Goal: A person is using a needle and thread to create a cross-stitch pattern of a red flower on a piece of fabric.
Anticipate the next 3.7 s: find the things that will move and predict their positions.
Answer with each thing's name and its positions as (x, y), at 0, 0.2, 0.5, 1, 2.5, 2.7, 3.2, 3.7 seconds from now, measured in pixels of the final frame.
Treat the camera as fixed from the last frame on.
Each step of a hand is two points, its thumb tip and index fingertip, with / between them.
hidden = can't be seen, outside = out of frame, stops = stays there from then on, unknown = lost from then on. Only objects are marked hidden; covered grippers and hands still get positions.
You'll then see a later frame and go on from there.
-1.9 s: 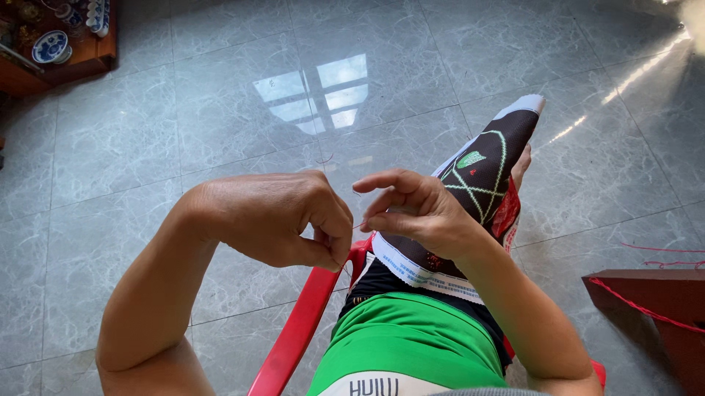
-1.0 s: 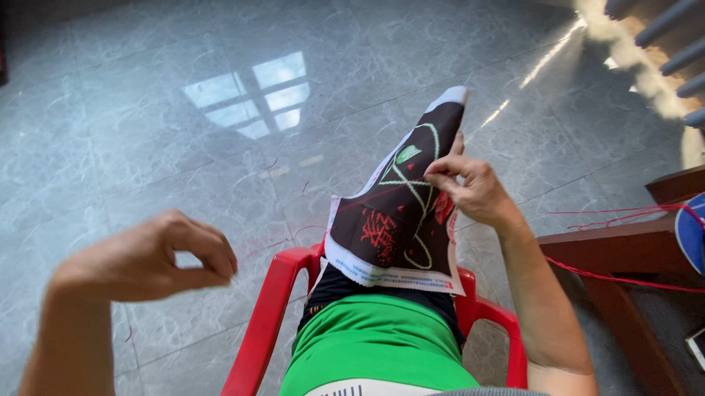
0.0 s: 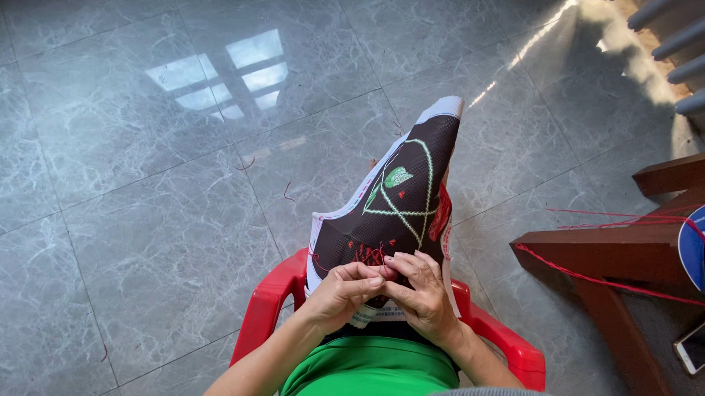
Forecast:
sewing needle: hidden hidden hidden (376, 299) (408, 291) (386, 278) (362, 284) hidden
strand of red thread: (381, 279) (380, 276) (387, 299) (352, 272) (338, 276) (335, 276) (340, 276) (373, 292)
left hand: (377, 282)/(376, 278) (381, 278)/(381, 274) (379, 299)/(377, 296) (369, 334)/(370, 331) (350, 298)/(342, 300) (350, 298)/(343, 301) (357, 286)/(351, 310) (369, 285)/(375, 278)
right hand: (388, 290)/(378, 283) (383, 293)/(374, 284) (414, 283)/(411, 270) (381, 300)/(378, 301) (424, 278)/(418, 277) (398, 287)/(389, 279) (375, 309)/(364, 283) (382, 288)/(382, 290)

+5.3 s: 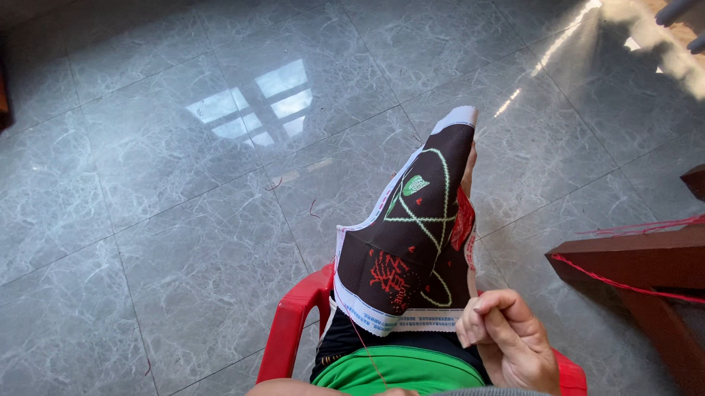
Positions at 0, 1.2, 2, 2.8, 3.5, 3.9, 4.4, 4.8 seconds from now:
sewing needle: hidden hidden (433, 277) (392, 301) (387, 300) stops
strand of red thread: (369, 354) (398, 356) (387, 369) (392, 343) (374, 350) stops
left hand: (427, 390)/(432, 394) (409, 277)/(414, 278) (386, 285)/(390, 289) (381, 291)/(388, 295) (376, 290)/(383, 295) stops
right hand: (493, 314)/(480, 308) (406, 288)/(401, 298) (430, 293)/(424, 289) (399, 308)/(398, 306) (393, 309)/(391, 303) (392, 310)/(388, 306) (393, 309)/(391, 304) (394, 311)/(392, 300)

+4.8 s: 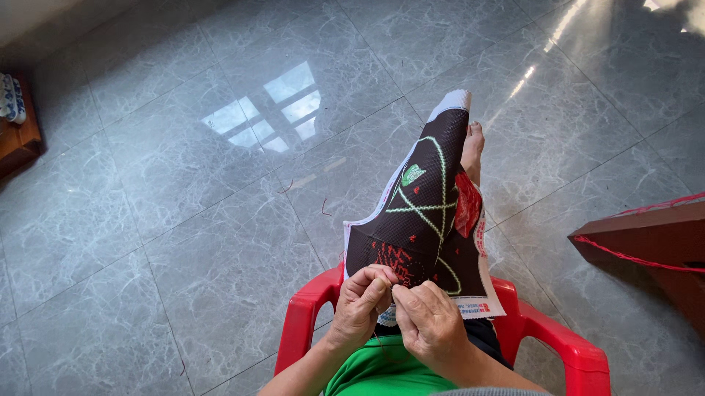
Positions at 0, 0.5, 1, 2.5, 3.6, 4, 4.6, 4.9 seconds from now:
strand of red thread: (383, 333) (380, 335) (379, 330) (407, 350) (405, 343) (404, 331) (402, 307) (403, 307)
left hand: (383, 278)/(387, 286) (383, 280)/(387, 286) (384, 278)/(389, 282) (394, 287)/(395, 280) (401, 287)/(401, 282) (405, 289)/(405, 285) stops
right hand: (400, 299)/(397, 288) (399, 298)/(395, 287) (407, 296)/(394, 284) (409, 282)/(405, 285) (410, 291)/(405, 284) (409, 287)/(403, 281) stops

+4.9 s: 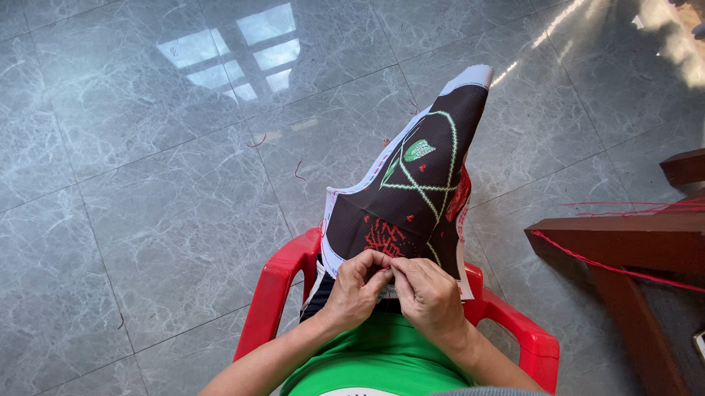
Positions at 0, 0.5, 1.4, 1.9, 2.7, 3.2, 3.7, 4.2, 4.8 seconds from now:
sewing needle: (391, 265) (401, 265) (393, 266) (395, 265) (400, 277) (399, 280) (390, 276) stops
strand of red thread: (389, 288) (392, 306) (389, 304) (388, 307) (388, 312) (390, 308) (383, 300) (381, 295) (388, 322)
left hand: (393, 270)/(392, 270) (394, 270)/(396, 267) (395, 273)/(395, 271) (395, 271)/(394, 267) (388, 271)/(397, 269) (386, 272)/(396, 270) (376, 274)/(381, 274) (373, 273)/(379, 272) (372, 257)/(381, 264)
right hand: (399, 267)/(392, 261) (408, 270)/(403, 264) (401, 267)/(396, 262) (402, 268)/(401, 264) (405, 278)/(404, 282) (405, 282)/(404, 288) (396, 281)/(393, 279) (400, 280)/(396, 284) (400, 274)/(395, 280)

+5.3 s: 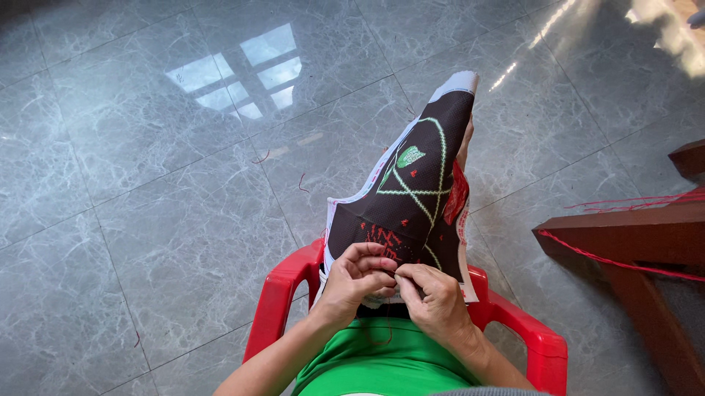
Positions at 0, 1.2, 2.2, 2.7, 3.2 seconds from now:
strand of red thread: (389, 319) (393, 292) stops
left hand: (389, 278)/(381, 251) (398, 283)/(388, 255) (401, 284)/(388, 259) (402, 284)/(390, 260) (400, 284)/(385, 266)

